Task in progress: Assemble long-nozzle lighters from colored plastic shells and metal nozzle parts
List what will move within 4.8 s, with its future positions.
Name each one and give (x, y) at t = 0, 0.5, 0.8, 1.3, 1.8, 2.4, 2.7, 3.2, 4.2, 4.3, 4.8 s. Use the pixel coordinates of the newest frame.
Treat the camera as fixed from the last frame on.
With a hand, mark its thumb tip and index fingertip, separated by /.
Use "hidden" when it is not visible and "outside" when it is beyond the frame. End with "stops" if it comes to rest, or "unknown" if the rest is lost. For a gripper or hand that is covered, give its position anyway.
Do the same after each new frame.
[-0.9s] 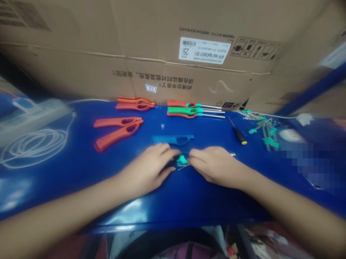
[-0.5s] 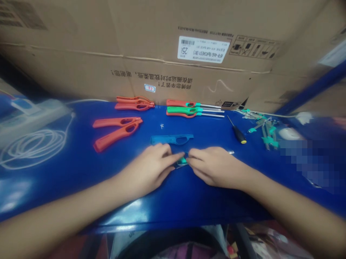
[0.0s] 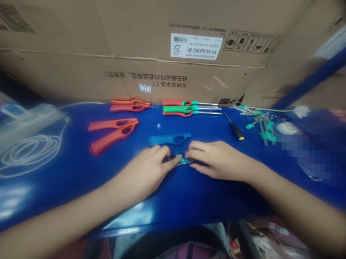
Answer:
left hand: (168, 166)/(182, 158) (175, 167)/(182, 160) (177, 164)/(182, 161) (178, 164)/(182, 159) (175, 164)/(182, 160) (176, 165)/(182, 161) (177, 165)/(182, 162) (178, 168)/(182, 161) (172, 168)/(181, 160) (172, 168)/(181, 161) (171, 174)/(179, 159)
right hand: (194, 165)/(190, 161) (189, 162)/(191, 161) (190, 160)/(189, 161) (189, 162)/(190, 163) (189, 160)/(188, 162) (189, 163)/(189, 164) (188, 162)/(189, 163) (187, 163)/(185, 164) (189, 162)/(189, 163) (188, 163)/(188, 164) (217, 121)/(217, 125)

